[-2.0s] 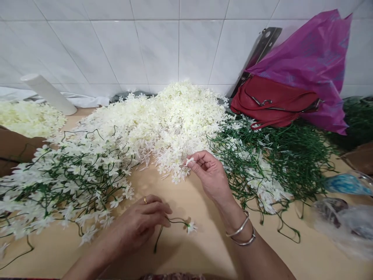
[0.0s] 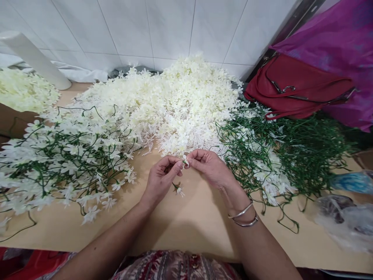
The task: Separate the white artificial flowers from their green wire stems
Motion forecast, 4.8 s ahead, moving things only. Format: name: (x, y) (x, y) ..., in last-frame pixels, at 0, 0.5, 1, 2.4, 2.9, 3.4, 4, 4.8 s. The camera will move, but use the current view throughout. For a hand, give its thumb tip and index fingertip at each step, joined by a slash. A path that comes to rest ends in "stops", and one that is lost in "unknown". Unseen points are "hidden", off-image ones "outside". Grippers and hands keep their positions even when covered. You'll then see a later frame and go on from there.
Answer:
bent green wire stem: hidden hidden hidden hidden hidden (185, 174) (185, 176) (187, 189)
left hand: (184, 161)/(183, 166) (182, 163)/(181, 167) (182, 161)/(182, 165) (103, 135)/(33, 99) (183, 164)/(191, 155) (183, 164)/(185, 158) (181, 163)/(180, 166) (182, 154)/(182, 155)
right hand: (185, 160)/(187, 161) (181, 161)/(185, 163) (186, 159)/(186, 154) (211, 139)/(213, 140) (214, 146)/(213, 144) (186, 160)/(186, 163) (205, 147)/(203, 151) (194, 150)/(195, 151)

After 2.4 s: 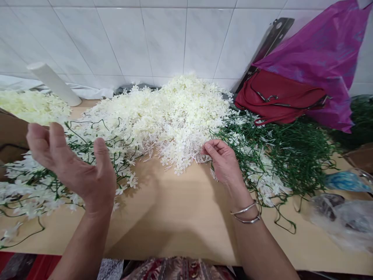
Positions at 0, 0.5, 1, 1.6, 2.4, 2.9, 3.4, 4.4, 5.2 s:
bent green wire stem: hidden hidden (182, 177) (183, 179) (185, 192) (185, 192) (185, 192) (185, 192) (182, 177)
small white artificial flower: hidden hidden hidden hidden (183, 160) (180, 162) (183, 160) (201, 149) (188, 160)
left hand: (111, 143)/(63, 117) (180, 168)/(187, 159) (180, 168)/(183, 163) (179, 167)/(178, 170) (180, 159)/(180, 160) (178, 159)/(177, 159) (180, 161)/(182, 161) (186, 169)/(189, 167) (181, 164)/(182, 161)
right hand: (204, 144)/(207, 145) (209, 151)/(209, 150) (183, 164)/(183, 166) (200, 152)/(199, 155) (191, 155)/(191, 156) (183, 164)/(186, 166) (184, 159)/(186, 160) (197, 150)/(202, 145) (190, 159)/(192, 154)

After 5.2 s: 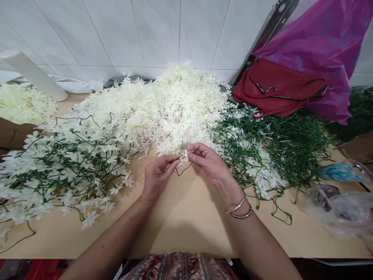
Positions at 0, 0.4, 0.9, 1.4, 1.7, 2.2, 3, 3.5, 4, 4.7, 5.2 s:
bent green wire stem: (180, 174) (180, 175) (179, 177) (177, 178) (178, 176) (176, 176) (176, 176) (174, 171) (171, 172) (169, 192) (163, 203)
small white artificial flower: (185, 156) (182, 158) (182, 160) (181, 162) (182, 160) (183, 160) (182, 160) (176, 156) (174, 156) (182, 175) (180, 192)
left hand: (178, 161)/(179, 157) (179, 162)/(180, 159) (179, 163)/(181, 162) (179, 164)/(180, 164) (180, 164)/(181, 159) (179, 163)/(180, 163) (179, 164)/(180, 164) (172, 157)/(173, 160) (173, 157)/(175, 160) (174, 176)/(176, 177) (168, 161)/(170, 158)
right hand: (186, 156)/(189, 150) (183, 159)/(186, 154) (181, 160)/(185, 157) (180, 163)/(185, 160) (181, 160)/(187, 157) (181, 162)/(187, 157) (179, 162)/(185, 157) (188, 149)/(187, 146) (181, 155)/(172, 155) (202, 142)/(197, 140) (185, 161)/(184, 164)

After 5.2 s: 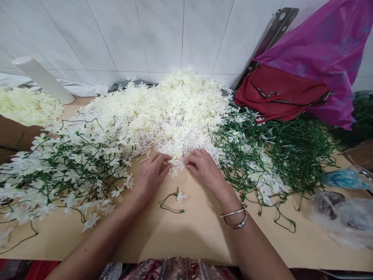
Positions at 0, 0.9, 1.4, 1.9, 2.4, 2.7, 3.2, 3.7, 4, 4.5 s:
bent green wire stem: (163, 206) (163, 206) (163, 206) (163, 206) (175, 193) (174, 189) stops
small white artificial flower: (181, 196) (181, 196) (181, 196) (181, 196) (184, 180) (183, 182) (183, 181) (180, 181) stops
small white artificial flower: (174, 162) (179, 157) (181, 158) (189, 153) (192, 150) (183, 161) (179, 168) (176, 170) (175, 170) (177, 167)
left hand: (170, 164)/(172, 161) (179, 158)/(174, 158) (179, 162)/(178, 160) (180, 196)/(182, 191) (180, 191)/(182, 194) (177, 170)/(176, 175) (176, 172)/(176, 176) (175, 171)/(175, 177) stops
right hand: (187, 164)/(186, 168) (181, 159)/(187, 155) (180, 159)/(183, 150) (188, 152)/(191, 153) (191, 151)/(195, 149) (184, 162)/(187, 161) (179, 169)/(181, 170) (174, 170)/(177, 170) (172, 168)/(176, 170) (179, 163)/(178, 159)

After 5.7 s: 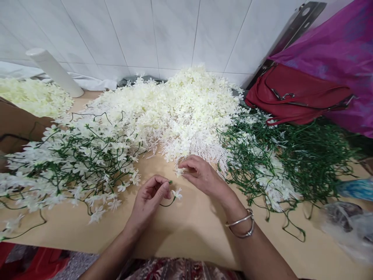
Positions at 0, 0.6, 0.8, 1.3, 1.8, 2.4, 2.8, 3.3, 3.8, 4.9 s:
bent green wire stem: (167, 205) (179, 187) (180, 180) (179, 182) (172, 182) (210, 201) (176, 180) (180, 180) (180, 177) (178, 180)
small white artificial flower: (178, 194) (190, 177) (191, 172) (188, 171) (187, 170) (185, 169) (185, 168) (188, 172) stops
small white artificial flower: (178, 169) (188, 157) (184, 156) (186, 156) hidden hidden hidden (185, 159) (184, 159) (188, 161)
left hand: (168, 182)/(168, 189) (179, 165)/(181, 169) (181, 157)/(182, 161) (182, 160)/(182, 163) (183, 172)/(186, 171) (209, 201)/(212, 201) (174, 163)/(178, 162) (179, 163)/(180, 165) (180, 164)/(180, 165) (178, 159)/(178, 163)
right hand: (185, 174)/(178, 171) (190, 157)/(191, 159) (185, 160)/(186, 162) (187, 160)/(190, 159) (198, 145)/(195, 150) (178, 130)/(174, 133) (182, 138)/(184, 137) (184, 159)/(190, 158) (182, 162)/(188, 161) (191, 156)/(191, 152)

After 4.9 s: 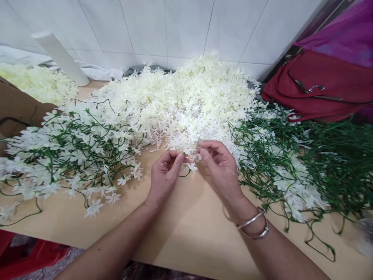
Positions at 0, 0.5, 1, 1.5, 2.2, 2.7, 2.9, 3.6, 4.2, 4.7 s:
bent green wire stem: (184, 176) (184, 175) (183, 173) (182, 174) (175, 171) hidden hidden hidden hidden hidden
small white artificial flower: (192, 167) (193, 166) hidden hidden (185, 164) hidden hidden hidden hidden hidden
small white artificial flower: (196, 156) (188, 155) (185, 153) (184, 156) (166, 145) hidden hidden hidden hidden hidden
left hand: (185, 153)/(184, 157) (185, 153)/(186, 157) (184, 152)/(185, 155) (183, 155)/(184, 157) (159, 140)/(170, 132) unknown
right hand: (201, 150)/(200, 146) (189, 159)/(186, 155) (190, 157)/(186, 152) (188, 159)/(183, 156) (203, 149)/(204, 141) (202, 151)/(199, 147) (198, 155)/(194, 154) (216, 147)/(210, 147) (226, 139)/(223, 134) (226, 138)/(222, 133)

